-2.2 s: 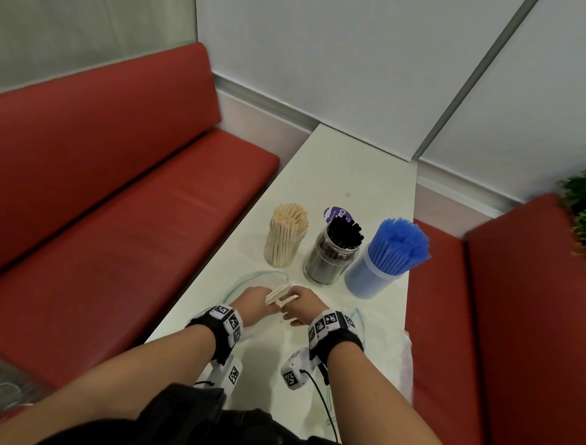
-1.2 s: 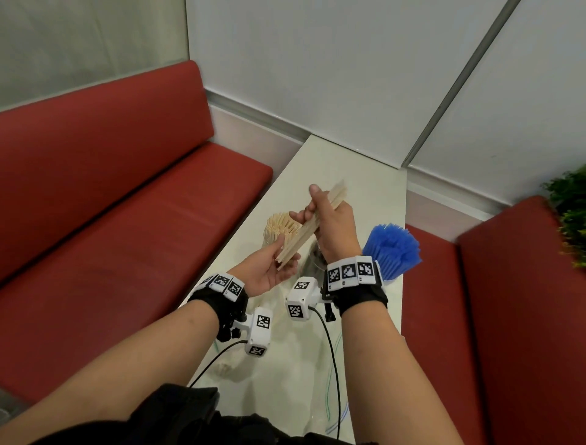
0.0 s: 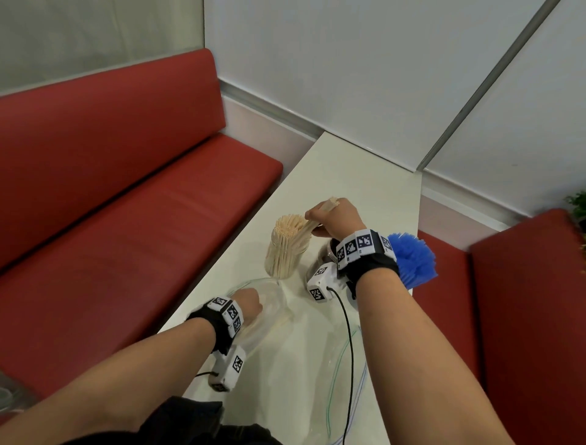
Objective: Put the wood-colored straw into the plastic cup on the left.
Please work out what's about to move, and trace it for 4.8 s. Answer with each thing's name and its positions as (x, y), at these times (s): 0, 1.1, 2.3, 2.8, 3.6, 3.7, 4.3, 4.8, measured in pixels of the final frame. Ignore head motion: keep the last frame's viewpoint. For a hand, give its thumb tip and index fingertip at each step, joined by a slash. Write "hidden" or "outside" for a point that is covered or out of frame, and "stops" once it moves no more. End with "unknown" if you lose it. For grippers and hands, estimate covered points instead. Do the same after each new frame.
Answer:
bunch of wood-colored straws: hidden hidden (280, 324) (280, 321) (288, 278) (289, 274) (315, 256) (312, 241)
clear zip bag with white label: (261, 326) (261, 326) (271, 344) (265, 346) (256, 344) stops
left hand: (257, 301)/(256, 306) (252, 326)/(254, 308) (268, 326)/(264, 312) (268, 323)/(271, 316) (293, 287)/(298, 286) (290, 290)/(300, 284) (293, 246)/(297, 277) (297, 260)/(303, 271)
right hand: (307, 215)/(311, 217) (301, 229)/(293, 226) (302, 323)/(300, 323) (292, 314)/(288, 314) (273, 274)/(273, 270) (279, 266)/(276, 274) (337, 214)/(326, 230) (309, 211)/(301, 230)

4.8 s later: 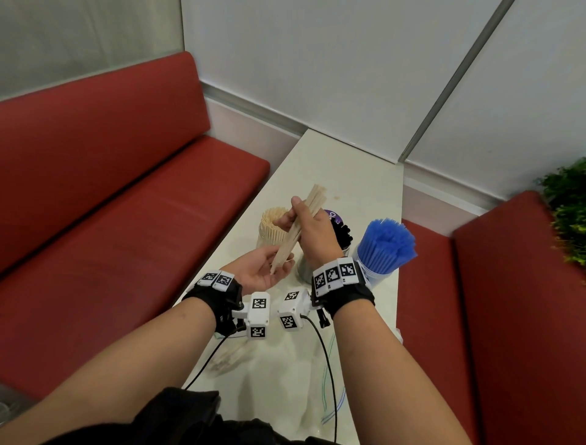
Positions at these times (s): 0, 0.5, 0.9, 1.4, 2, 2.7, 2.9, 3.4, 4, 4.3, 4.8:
bunch of wood-colored straws: (298, 228) (298, 215) (294, 209) hidden hidden hidden hidden hidden hidden hidden hidden
bunch of wood-colored straws: hidden hidden hidden hidden hidden hidden (266, 332) (274, 307) (292, 280) (280, 227) (282, 251)
clear zip bag with white label: (245, 347) (245, 347) (245, 347) (245, 347) (245, 347) (258, 346) (260, 350) (265, 332) stops
left hand: (286, 248)/(292, 258) (266, 234)/(264, 240) (268, 228)/(272, 223) (271, 227)/(271, 219) (256, 243)/(257, 254) (260, 334)/(256, 325) (252, 331)/(251, 322) (271, 315)/(271, 319) (286, 294)/(285, 273) (298, 240)/(288, 251) (297, 263)/(288, 274)
right hand: (294, 200)/(287, 217) (294, 216)/(295, 216) (293, 204)/(293, 203) (270, 199)/(280, 182) (273, 208)/(271, 199) (270, 340)/(262, 316) (281, 333)/(274, 312) (277, 317)/(277, 307) (285, 274)/(276, 281) (300, 281)/(275, 298) (304, 242)/(273, 255)

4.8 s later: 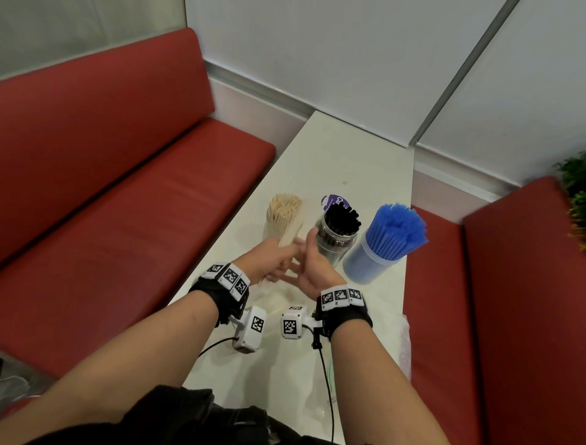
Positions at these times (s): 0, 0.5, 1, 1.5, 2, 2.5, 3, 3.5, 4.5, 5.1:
bunch of wood-colored straws: (289, 236) (302, 238) (302, 207) (294, 210) hidden hidden hidden hidden hidden hidden
bunch of wood-colored straws: hidden hidden hidden hidden hidden hidden hidden (274, 301) (309, 240) (300, 216)
clear zip bag with white label: (270, 321) (270, 321) (270, 321) (270, 321) (270, 321) (270, 321) (266, 320) (263, 331) (260, 324) (260, 324)
left hand: (304, 248)/(295, 259) (287, 232)/(292, 247) (269, 257)/(275, 271) (263, 309)/(263, 297) (273, 323)/(267, 299) (262, 317)/(266, 303) (267, 313)/(262, 299) (263, 312)/(262, 314) (290, 235)/(291, 256) (276, 227)/(280, 236)
right hand: (312, 227)/(279, 240) (293, 215)/(297, 236) (298, 200)/(300, 202) (289, 205)/(293, 206) (283, 225)/(289, 203) (280, 237)/(269, 229) (289, 304)/(284, 297) (278, 328)/(291, 299) (317, 223)/(308, 234) (295, 211)/(296, 216)

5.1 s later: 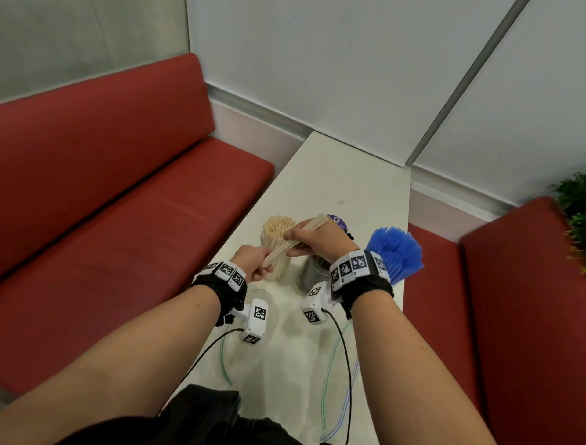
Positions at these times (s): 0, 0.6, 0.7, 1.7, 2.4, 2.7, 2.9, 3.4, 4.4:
bunch of wood-colored straws: (293, 240) (289, 228) (285, 232) hidden hidden hidden hidden hidden hidden
bunch of wood-colored straws: hidden hidden hidden hidden hidden (273, 330) (274, 326) (275, 271) (291, 256)
clear zip bag with white label: (252, 349) (252, 349) (252, 349) (247, 341) (254, 354) (260, 348) (259, 344) (272, 324) (262, 371)
left hand: (270, 250)/(273, 260) (271, 233)/(266, 227) (272, 232)/(265, 226) (241, 316)/(240, 316) (249, 339)/(252, 332) (259, 335)/(259, 335) (264, 335)/(258, 336) (282, 284)/(279, 294) (277, 263)/(284, 270)
right hand: (287, 237)/(288, 241) (287, 224)/(290, 229) (276, 232)/(282, 235) (255, 326)/(245, 324) (286, 349)/(271, 331) (289, 326)/(283, 319) (297, 322)/(287, 319) (284, 313)/(297, 300) (285, 229)/(287, 248)

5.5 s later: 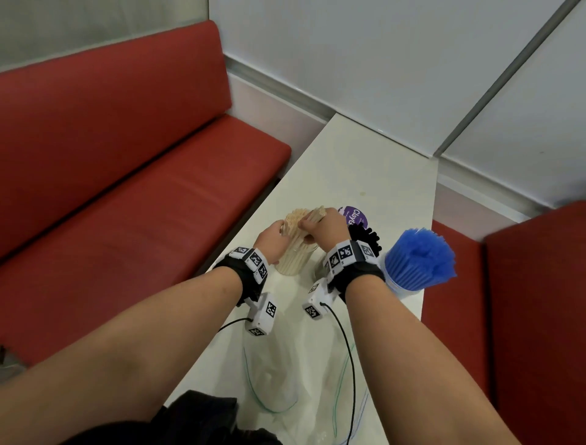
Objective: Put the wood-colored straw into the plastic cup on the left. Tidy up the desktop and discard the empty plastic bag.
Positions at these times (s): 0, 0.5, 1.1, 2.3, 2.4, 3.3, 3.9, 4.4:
clear zip bag with white label: (272, 372) (272, 372) (272, 372) (307, 319) (317, 307) (339, 313) (369, 290) (399, 280)
left hand: (286, 233)/(286, 223) (294, 233)/(274, 225) (291, 235)/(270, 221) (310, 291)/(284, 296) (326, 288)/(313, 295) (363, 272)/(352, 283) (350, 213)/(354, 223) (364, 226)/(364, 238)
right hand: (302, 222)/(308, 228) (296, 176)/(312, 156) (293, 198)/(319, 178) (338, 300)/(335, 297) (333, 289)/(331, 286) (347, 281)/(355, 298) (423, 287)/(416, 294) (500, 310)/(468, 324)

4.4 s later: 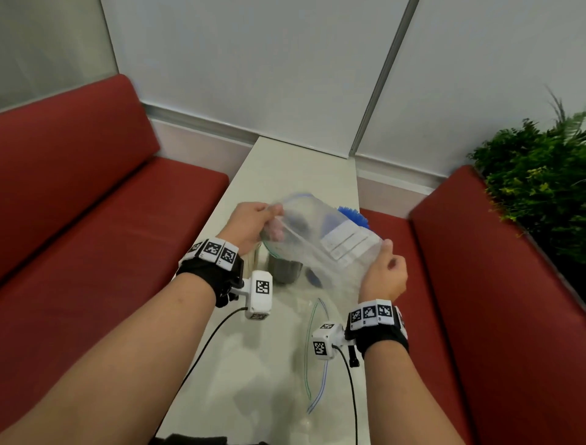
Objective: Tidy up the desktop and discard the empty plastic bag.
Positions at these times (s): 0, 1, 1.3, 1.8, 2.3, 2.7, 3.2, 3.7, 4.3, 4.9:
clear zip bag with white label: (320, 243) (320, 254) (325, 262) (346, 281) (368, 322) (340, 354) (305, 357) (226, 303) (87, 308) outside
clear zip bag with blue-green seal: (325, 362) (325, 362) (325, 362) (325, 362) (325, 362) (321, 407) (301, 391) (227, 308) (94, 312) outside
left hand: (281, 207)/(284, 217) (311, 246)/(310, 250) (306, 219)/(288, 206) (370, 207)/(364, 199) (383, 298)/(392, 285) (320, 349)/(340, 345) (288, 327)/(289, 315) (202, 291)/(213, 293) (92, 275)/(109, 283) outside
right hand: (391, 241)/(378, 262) (348, 264)/(354, 248) (378, 257)/(396, 243) (338, 289)/(334, 285) (366, 306)/(361, 311) (344, 378)/(372, 374) (318, 305)/(310, 317) (228, 288)/(236, 273) (81, 292)/(87, 304) (11, 327)/(15, 341)

